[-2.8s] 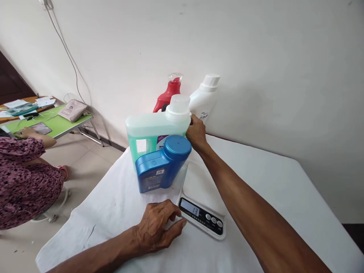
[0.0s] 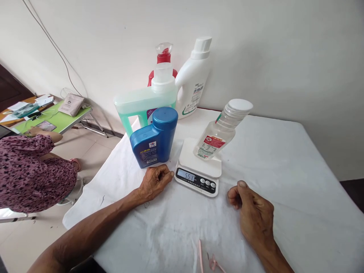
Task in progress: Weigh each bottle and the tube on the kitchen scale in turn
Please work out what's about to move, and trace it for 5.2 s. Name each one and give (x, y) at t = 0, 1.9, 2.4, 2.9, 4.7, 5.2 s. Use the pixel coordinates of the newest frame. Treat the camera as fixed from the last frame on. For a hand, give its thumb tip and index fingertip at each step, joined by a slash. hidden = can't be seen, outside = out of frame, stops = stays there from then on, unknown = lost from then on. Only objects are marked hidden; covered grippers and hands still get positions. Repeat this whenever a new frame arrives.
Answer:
small clear bottle with white cap: (219, 133) hidden (272, 82) stops
large white detergent jug with green label: (192, 80) (192, 80) (192, 80) hidden (260, 115) (252, 112)

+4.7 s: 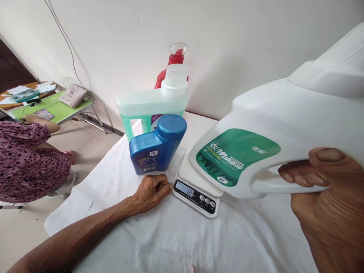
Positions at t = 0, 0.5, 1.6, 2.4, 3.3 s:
large white detergent jug with green label: (279, 136) (269, 132) (257, 133) (257, 133) (252, 137)
right hand: (285, 142)/(323, 178) (265, 144)/(297, 173) (262, 193)/(245, 196) (269, 192)/(243, 196) outside/(294, 168)

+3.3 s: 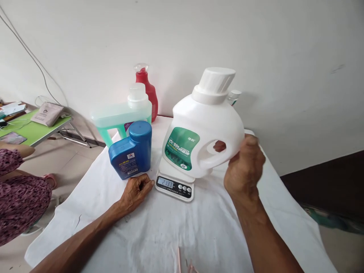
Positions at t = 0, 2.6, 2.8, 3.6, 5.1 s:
large white detergent jug with green label: (202, 130) (272, 109) stops
blue plastic bottle: (131, 152) (131, 152) (131, 152) (135, 151) (197, 140)
left hand: (154, 181)/(145, 190) (155, 180)/(146, 190) (155, 183)/(148, 190) (136, 164)/(128, 156) (190, 155)/(181, 143)
right hand: (244, 129)/(223, 147) (318, 112)/(303, 101) (260, 145)/(267, 141) (219, 163)/(211, 168) (225, 158)/(210, 166)

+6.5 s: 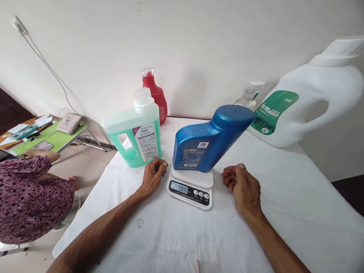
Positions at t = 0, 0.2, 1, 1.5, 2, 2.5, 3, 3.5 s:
blue plastic bottle: (208, 142) (208, 142) (208, 142) (208, 142) (208, 142) (208, 142) (207, 142) (222, 108)
left hand: (167, 162)/(166, 168) (168, 162)/(166, 169) (168, 163)/(166, 170) (168, 163)/(167, 170) (168, 161)/(167, 169) (167, 162)/(167, 156) (205, 149)/(192, 134) (229, 107)/(206, 100)
right hand: (240, 161)/(225, 173) (239, 160)/(224, 173) (241, 160)/(224, 174) (242, 161)/(224, 175) (246, 162)/(225, 175) (246, 162)/(227, 175) (249, 161)/(228, 175) (258, 162)/(231, 175)

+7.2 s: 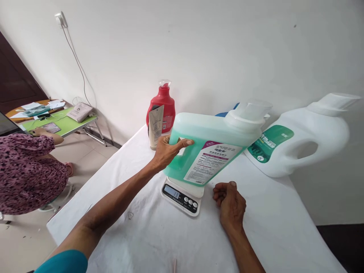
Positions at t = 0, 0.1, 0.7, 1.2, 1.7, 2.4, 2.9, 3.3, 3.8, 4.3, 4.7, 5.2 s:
translucent jug of green liquid: (208, 148) (204, 149) (205, 149) (205, 149) (205, 149) (205, 149) (205, 149) (205, 149) (205, 149) (204, 149) (217, 149) (273, 145)
left hand: (195, 138)/(176, 150) (193, 140)/(176, 152) (156, 150)/(155, 163) (158, 149)/(156, 162) (160, 150)/(157, 163) (161, 150)/(158, 163) (162, 151)/(158, 164) (162, 151)/(158, 164) (157, 146)/(157, 160) (177, 130)/(177, 145) (208, 126)/(185, 137) (285, 115)/(244, 129)
right hand: (231, 178)/(214, 188) (232, 179)/(215, 188) (225, 180)/(217, 188) (223, 186)/(212, 196) (223, 186)/(212, 196) (223, 186)/(212, 196) (222, 185)/(212, 196) (220, 185)/(211, 196) (225, 185)/(213, 196) (227, 185)/(213, 196) (239, 187)/(219, 197) (255, 192)/(229, 197)

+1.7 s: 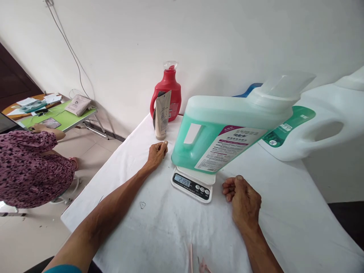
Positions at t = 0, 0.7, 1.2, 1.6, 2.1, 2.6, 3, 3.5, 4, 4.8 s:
translucent jug of green liquid: (225, 133) (225, 133) (225, 133) (225, 133) (225, 133) (222, 134) (239, 134) (299, 126) (297, 121) (294, 121)
left hand: (169, 140)/(165, 154) (169, 140)/(166, 154) (170, 141)/(166, 154) (170, 141)/(166, 155) (166, 136)/(165, 150) (193, 115)/(190, 132) (232, 108)/(200, 122) (320, 90)/(265, 110) (301, 90)/(267, 111) (167, 124)/(149, 109)
right hand: (238, 173)/(225, 183) (239, 172)/(225, 183) (238, 172)/(225, 183) (236, 172)/(224, 183) (240, 172)/(226, 183) (243, 172)/(226, 183) (258, 173)/(234, 184) (274, 177)/(244, 184) (271, 176)/(243, 184) (254, 174)/(237, 182)

